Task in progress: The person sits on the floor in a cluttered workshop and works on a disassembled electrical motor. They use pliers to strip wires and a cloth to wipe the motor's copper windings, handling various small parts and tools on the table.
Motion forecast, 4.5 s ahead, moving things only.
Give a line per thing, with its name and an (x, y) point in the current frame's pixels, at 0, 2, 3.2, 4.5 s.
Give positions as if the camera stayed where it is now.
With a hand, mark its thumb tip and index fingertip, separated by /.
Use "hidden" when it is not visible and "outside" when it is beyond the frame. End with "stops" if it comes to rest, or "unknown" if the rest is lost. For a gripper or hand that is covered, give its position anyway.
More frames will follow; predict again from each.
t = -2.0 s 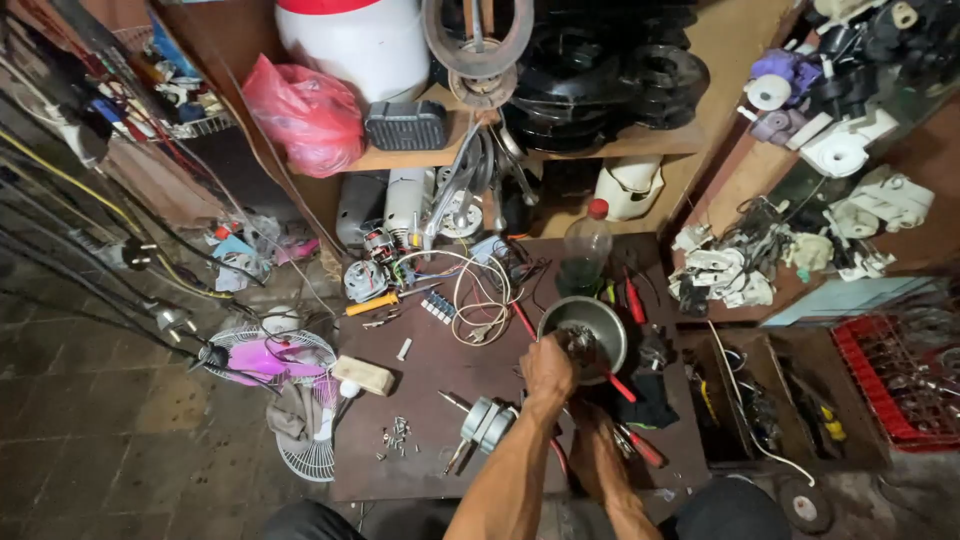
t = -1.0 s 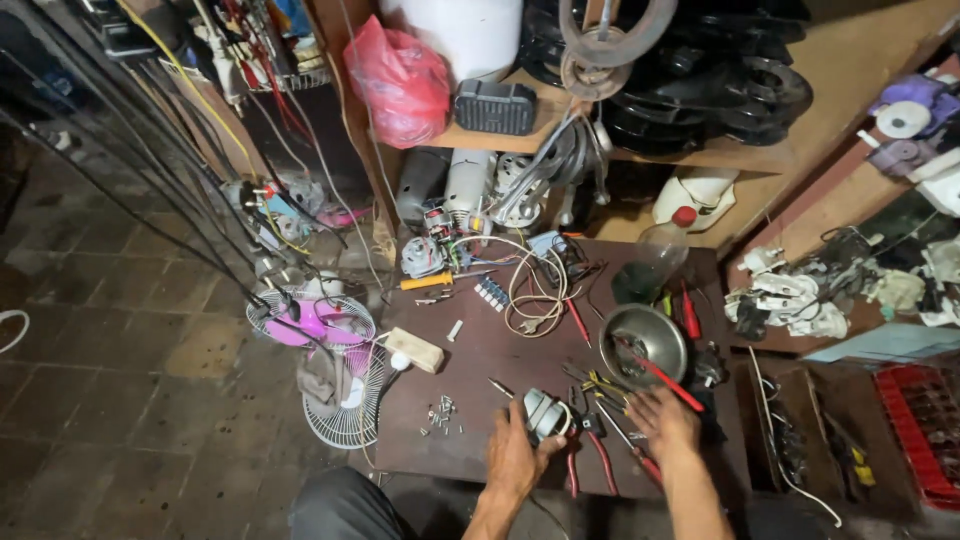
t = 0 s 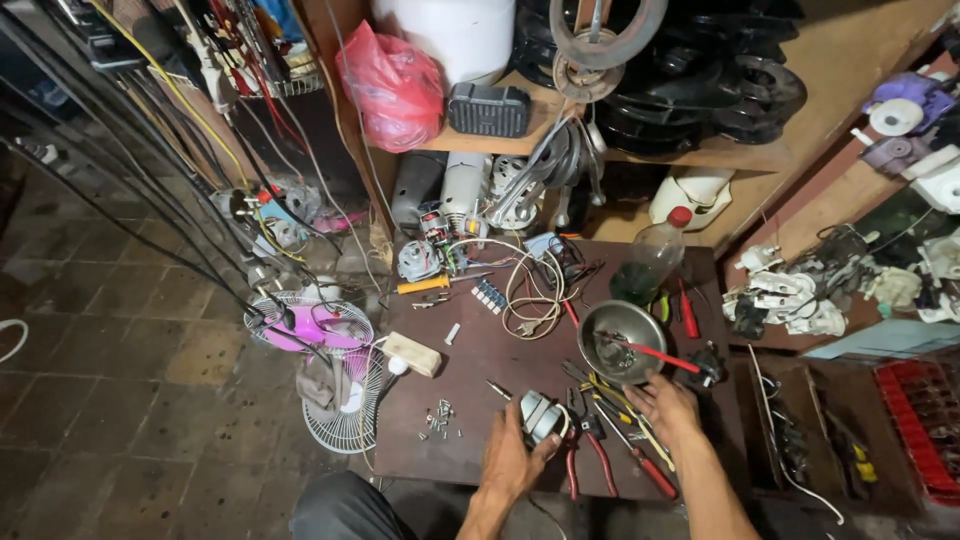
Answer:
silver motor end cover: (547, 422) (525, 423) (543, 437) (542, 451)
left hand: (559, 439)/(519, 392) (478, 420)/(520, 401) (509, 432)/(537, 407) (526, 431)/(547, 421)
right hand: (645, 372)/(648, 373) (587, 515)/(571, 515) (535, 473)/(566, 410) (544, 487)/(574, 431)

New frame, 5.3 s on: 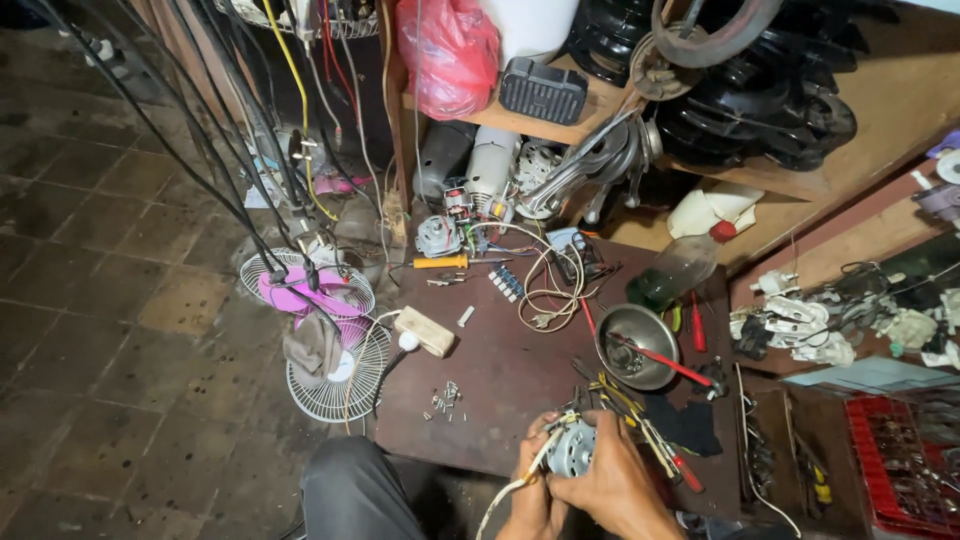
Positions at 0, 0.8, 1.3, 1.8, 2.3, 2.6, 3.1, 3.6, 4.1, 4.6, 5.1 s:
silver motor end cover: (573, 449) (644, 414) (581, 413) (553, 395) stops
copper-wound stator with cable: hidden (550, 442) (541, 434) (539, 423) (550, 431) (551, 430) (552, 427) (565, 427) (583, 359) (514, 347) (509, 355)
motor housing with rotor shaft: hidden (527, 447) (515, 439) (514, 440) (525, 433) (523, 434) (522, 430) (523, 429) (457, 423) (428, 422) (455, 422)
left hand: (545, 435)/(555, 419) (524, 417)/(554, 412) (508, 413)/(547, 399) (490, 403)/(521, 388) (506, 408)/(535, 388) (503, 408)/(533, 386) (501, 406)/(532, 386) (497, 405)/(526, 390) (411, 419)/(436, 390) (381, 422)/(403, 390) (408, 412)/(437, 381)
right hand: (552, 479)/(584, 421) (660, 414)/(643, 389) (590, 402)/(585, 398) (575, 387)/(577, 388) (536, 470)/(576, 377) (534, 463)/(574, 391) (532, 459)/(571, 404) (546, 457)/(591, 396) (558, 389)/(603, 337) (507, 371)/(523, 328) (508, 378)/(526, 330)

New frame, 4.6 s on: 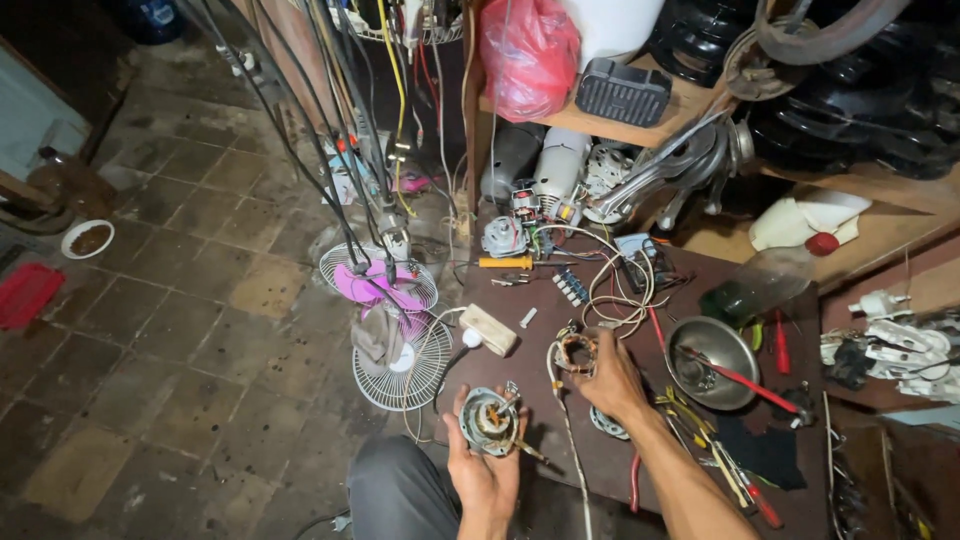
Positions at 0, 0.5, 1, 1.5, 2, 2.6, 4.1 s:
motor housing with rotor shaft: (489, 422) (517, 423) (623, 467) (670, 413) (629, 365) (642, 376) (793, 365)
left hand: (445, 416)/(466, 387) (472, 409)/(499, 382) (553, 436)/(603, 408) (597, 490)/(605, 468) (526, 414)/(534, 408) (553, 437)/(544, 422) (551, 444)/(541, 429)
right hand: (568, 378)/(587, 336) (569, 385)/(590, 338) (607, 504)/(630, 427) (645, 438)/(688, 390) (623, 393)/(643, 349) (618, 395)/(663, 361) (771, 387)/(822, 352)

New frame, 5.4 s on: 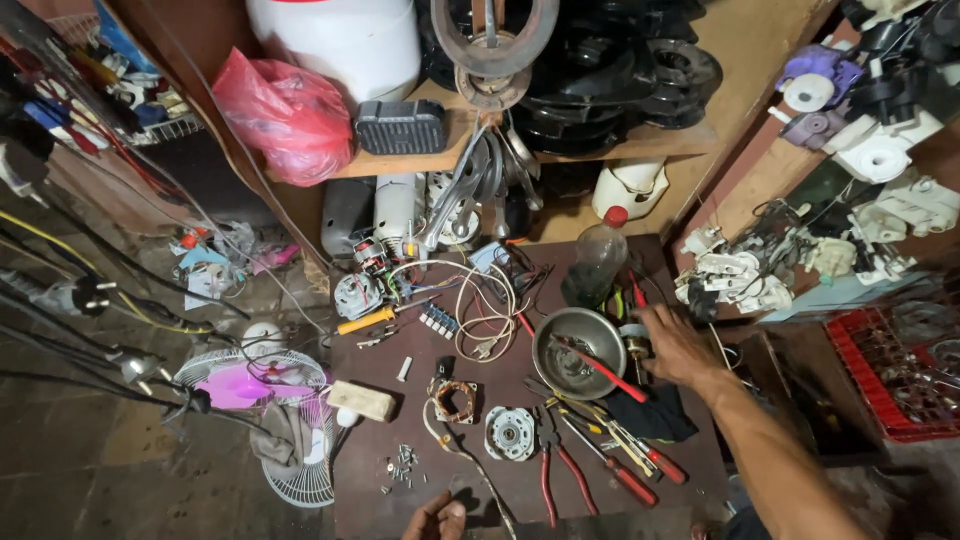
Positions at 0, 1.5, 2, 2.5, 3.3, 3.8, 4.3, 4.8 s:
red toothbrush: (605, 372) (605, 372) (605, 372) (605, 372) (605, 372) (605, 372) (584, 369) (584, 355)
copper-wound stator with cable: (454, 401) (454, 401) (454, 401) (454, 401) (446, 403) (452, 464) (447, 516) (450, 521)
black cloth: (654, 413) (670, 401) outside (644, 467) (629, 472) stops
right hand: (646, 367)/(634, 317) (682, 418)/(683, 404) outside (674, 468)/(654, 446) (450, 432)/(447, 361) (446, 520)/(459, 407) (586, 385)/(582, 364) (598, 366)/(600, 375)

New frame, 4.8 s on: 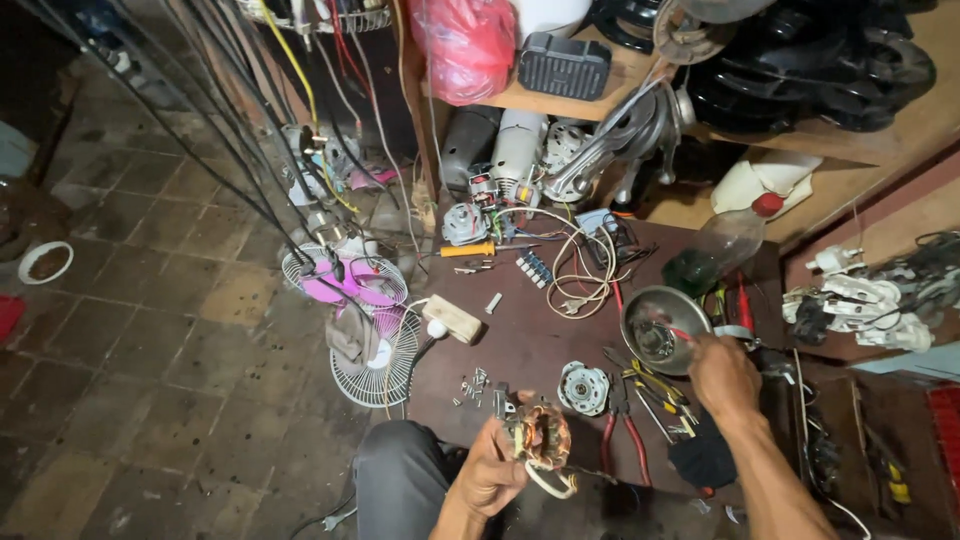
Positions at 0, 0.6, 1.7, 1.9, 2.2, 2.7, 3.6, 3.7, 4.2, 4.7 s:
red toothbrush: (682, 336) (709, 367) (656, 488) (658, 493) (650, 489) (672, 447) (683, 374) stops
copper-wound stator with cable: (540, 436) (543, 448) (560, 457) (560, 460) (556, 458) (554, 454) (557, 445) (560, 448) (573, 478) (567, 474)
black cloth: (702, 456) (702, 456) (702, 456) (702, 456) (702, 456) (702, 456) (722, 441) (743, 444) (614, 507) (631, 484)
left hand: (527, 475)/(537, 400) (535, 492)/(531, 402) (546, 491)/(546, 422) (548, 497)/(548, 413) (536, 494)/(547, 411) (527, 473)/(559, 421) (541, 473)/(552, 424) (543, 473)/(555, 427) (558, 500)/(577, 449) (547, 502)/(564, 439)
right hand: (697, 349)/(694, 359) (719, 381)/(716, 376) (680, 506)/(645, 499) (671, 510)/(639, 503) (662, 515)/(640, 505) (680, 476)/(670, 459) (744, 460)/(743, 445) (759, 462)/(765, 450) (606, 499)/(605, 477) (632, 486)/(640, 471)

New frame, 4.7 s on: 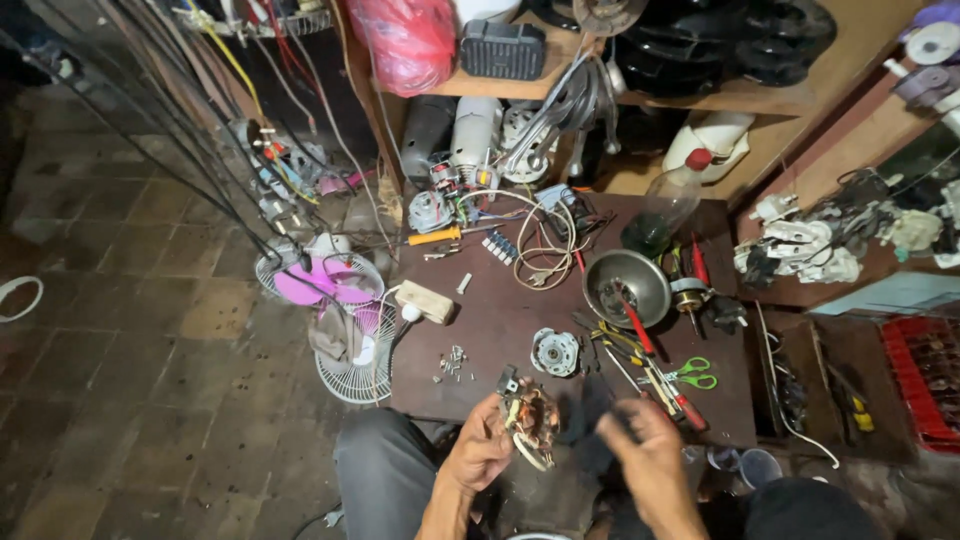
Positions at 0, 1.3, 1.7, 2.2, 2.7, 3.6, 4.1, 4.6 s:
copper-wound stator with cable: (531, 417) (533, 429) (533, 433) (538, 431) (546, 430) (573, 414) (568, 410) (552, 425)
black cloth: (594, 423) (570, 431) (570, 443) (586, 468) (593, 447) (569, 461) (584, 448) (695, 438)
left hand: (515, 446)/(531, 391) (520, 455)/(545, 413) (516, 454)/(542, 415) (532, 464)/(549, 404) (544, 469)/(551, 397) (557, 453)/(532, 386) (571, 451)/(530, 392) (578, 456)/(495, 373)
right hand: (598, 427)/(606, 415) (568, 425)/(570, 408) (577, 428)/(573, 408) (575, 437)/(574, 422) (598, 418)/(597, 393) (577, 459)/(575, 437) (589, 447)/(593, 417) (707, 420)/(711, 406)

